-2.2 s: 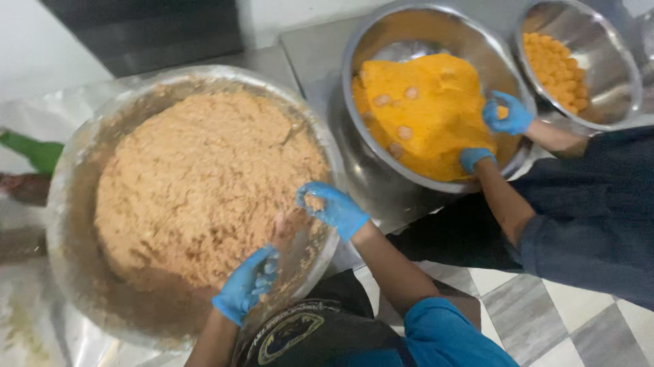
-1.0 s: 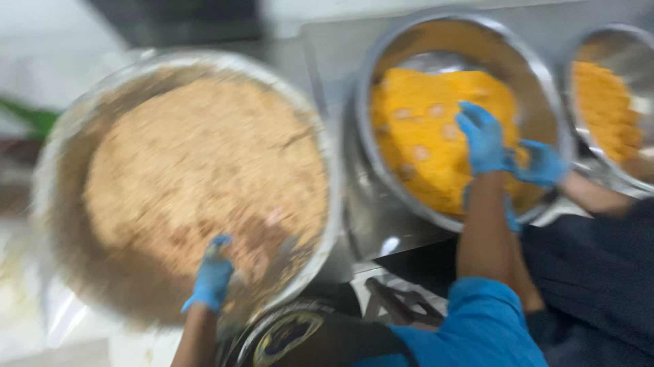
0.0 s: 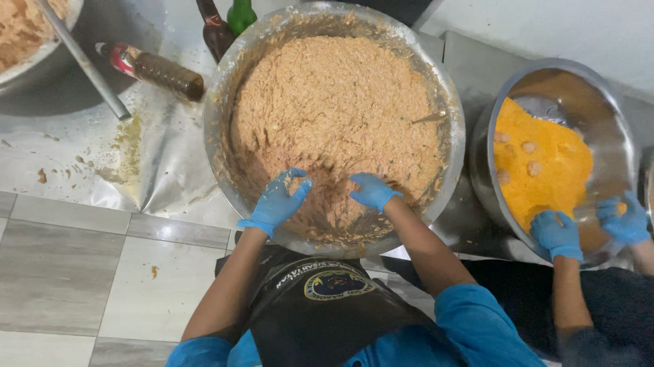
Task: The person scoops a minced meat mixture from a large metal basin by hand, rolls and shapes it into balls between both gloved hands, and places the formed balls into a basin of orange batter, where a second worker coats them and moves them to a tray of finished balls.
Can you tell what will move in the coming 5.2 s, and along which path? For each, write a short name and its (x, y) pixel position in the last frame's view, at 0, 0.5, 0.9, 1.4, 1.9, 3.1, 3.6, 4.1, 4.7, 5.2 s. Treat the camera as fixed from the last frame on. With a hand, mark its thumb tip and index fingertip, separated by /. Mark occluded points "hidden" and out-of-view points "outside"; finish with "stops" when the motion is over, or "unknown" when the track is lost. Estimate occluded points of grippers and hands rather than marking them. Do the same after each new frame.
handful of minced meat: hidden hidden (334, 227) (322, 190) (317, 194) (320, 189) (353, 181) (342, 180) (331, 180) (335, 178)
left hand: (308, 183)/(301, 176) (312, 188)/(307, 182) (314, 189)/(311, 186) (308, 171)/(327, 178) (318, 171)/(328, 173) (312, 161)/(331, 162) (332, 171)/(345, 152) (317, 170)/(332, 167) (310, 162)/(327, 159) (313, 163)/(335, 156)
right hand: (345, 193)/(346, 172) (319, 220)/(321, 194) (324, 231)/(318, 216) (341, 198)/(331, 186) (321, 210)/(323, 179) (326, 199)/(323, 179) (371, 168)/(352, 159) (324, 205)/(319, 188) (365, 172)/(342, 165) (369, 170)/(349, 158)

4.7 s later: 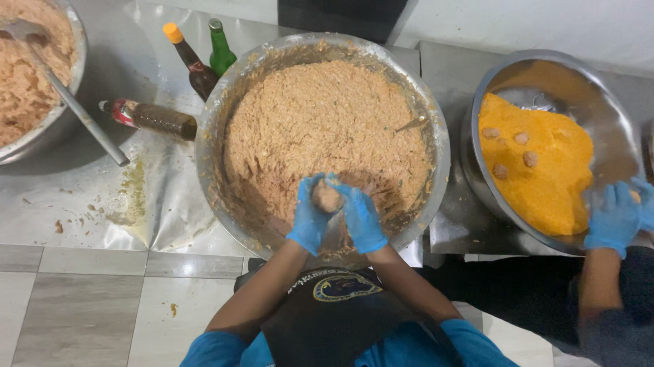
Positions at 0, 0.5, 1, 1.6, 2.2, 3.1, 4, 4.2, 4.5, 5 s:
handful of minced meat: (327, 197) (331, 195) (320, 201) (331, 193) (319, 198) (334, 213) (341, 227) (346, 244) (357, 239) (336, 226)
small minced meat ball: hidden hidden hidden hidden hidden hidden hidden (339, 216) (340, 209) (411, 187)
left hand: (305, 183)/(322, 177) (307, 183)/(329, 173) (304, 185)/(323, 181) (311, 186)/(328, 174) (307, 184)/(318, 181) (345, 213)/(347, 197) (357, 233)/(359, 226) (360, 233)/(361, 224) (355, 223)/(368, 219) (332, 206)/(349, 210)
right hand: (358, 185)/(336, 180) (362, 182)/(342, 173) (363, 186)/(345, 174) (357, 186)/(337, 176) (366, 190)/(347, 179) (387, 193)/(360, 182) (376, 190)/(342, 193) (355, 189)/(326, 209) (367, 190)/(335, 194) (417, 179)/(407, 172)

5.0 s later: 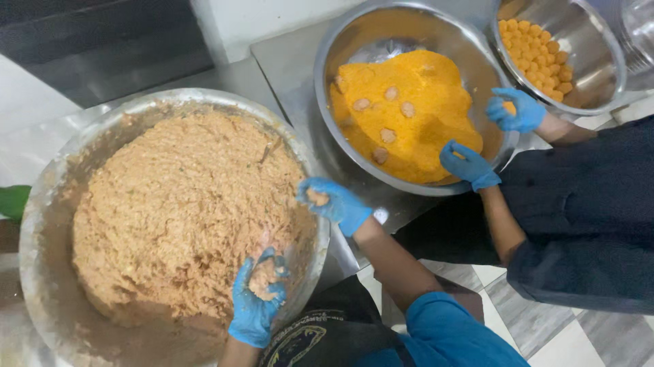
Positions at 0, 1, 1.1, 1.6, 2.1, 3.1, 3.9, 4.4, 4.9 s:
handful of minced meat: (265, 278) (258, 278) (260, 276) (267, 252) (260, 270) (301, 282) (255, 280) (246, 289) (268, 255)
small minced meat ball: (317, 197) (424, 75) (424, 75) hidden hidden hidden hidden hidden hidden
small minced meat ball: hidden hidden hidden hidden hidden (284, 254) (396, 121) (422, 112) (422, 101)
left hand: (250, 262)/(270, 254) (247, 271)/(254, 253) (251, 266)/(258, 250) (284, 253)/(275, 236) (283, 266)/(275, 258) (313, 267)/(313, 256) (245, 264)/(248, 260) (247, 272)/(245, 262) (288, 254)/(275, 245)
right hand: (318, 186)/(306, 183) (445, 58)/(429, 71) (446, 61)/(430, 69) (432, 111)/(405, 105) (366, 153)/(338, 150) (289, 217)/(265, 245) (399, 106)/(393, 103) (447, 88)/(438, 95) (434, 110)/(413, 105)

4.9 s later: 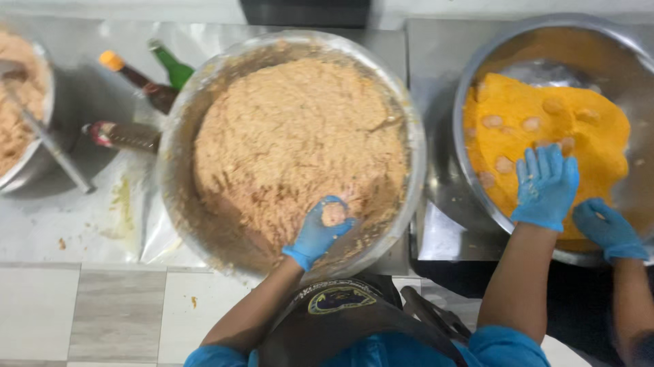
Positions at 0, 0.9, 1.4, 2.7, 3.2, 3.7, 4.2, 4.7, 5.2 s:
handful of minced meat: (333, 214) (330, 258) hidden hidden hidden hidden hidden hidden hidden
small minced meat ball: hidden (332, 221) (433, 189) (520, 191) stops
left hand: (351, 222)/(342, 209) (349, 248)/(354, 237) (320, 208)/(323, 217) (300, 219)/(298, 202) (303, 229)/(301, 222) (256, 239)/(255, 226) (225, 260)/(227, 248) (237, 250)/(242, 237) (259, 241)/(261, 227)
right hand: (572, 160)/(549, 144) (350, 194)/(316, 209) (437, 189)/(434, 176) (457, 200)/(455, 179) (302, 205)/(295, 193) (212, 176)/(208, 162) (236, 205)/(250, 197) (305, 245)/(295, 236) (314, 239)/(323, 234)

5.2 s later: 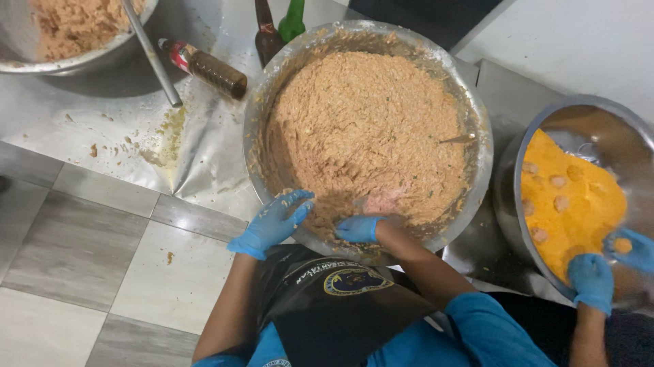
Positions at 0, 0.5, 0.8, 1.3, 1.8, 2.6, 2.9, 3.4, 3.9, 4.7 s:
handful of minced meat: hidden hidden (334, 212) (335, 225) (372, 196) (373, 186) (366, 183) (341, 181) (370, 178) (352, 178)
left hand: (309, 209)/(309, 196) (316, 205)/(317, 194) (321, 205)/(321, 195) (327, 206)/(328, 197) (354, 177)/(356, 178) (361, 170)/(371, 165) (350, 162)/(362, 163) (332, 158)/(348, 164) (348, 157)/(357, 153) (339, 157)/(356, 160)
right hand: (336, 226)/(340, 224) (330, 220)/(332, 220) (337, 219)/(334, 201) (342, 242)/(337, 217) (375, 192)/(365, 186) (391, 175)/(374, 165) (391, 174)/(373, 162) (352, 202)/(350, 184) (389, 176)/(375, 164) (404, 172)/(391, 159)

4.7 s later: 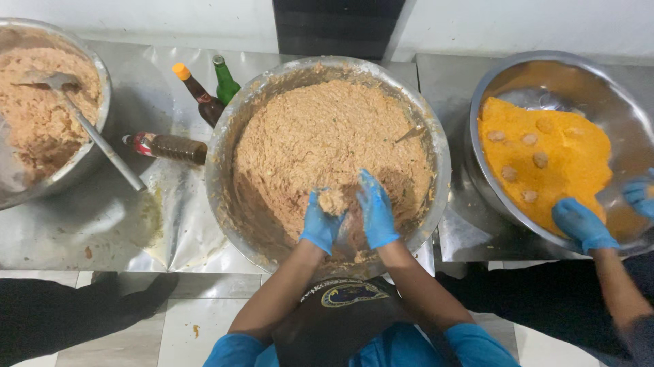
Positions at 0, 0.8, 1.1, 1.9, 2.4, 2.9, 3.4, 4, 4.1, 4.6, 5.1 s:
handful of minced meat: (333, 201) (351, 202) (330, 206) (349, 207) (327, 206) (342, 205) (337, 212) (334, 213) (341, 212) (333, 213) (351, 207)
left hand: (315, 186)/(331, 184) (329, 190)/(332, 172) (315, 183)/(330, 183) (329, 190)/(340, 180) (315, 189)/(330, 189) (312, 191)/(334, 181) (318, 193)/(336, 193) (322, 193)/(333, 194) (329, 195)/(347, 195) (317, 194)/(332, 195) (331, 199)/(325, 180)
right hand: (376, 180)/(362, 172) (366, 187)/(344, 181) (371, 187)/(358, 178) (363, 188)/(346, 185) (360, 199)/(358, 179) (364, 191)/(348, 183) (371, 194)/(359, 184) (369, 201)/(360, 187) (358, 201)/(349, 190) (370, 195)/(353, 186) (374, 196)/(354, 189)

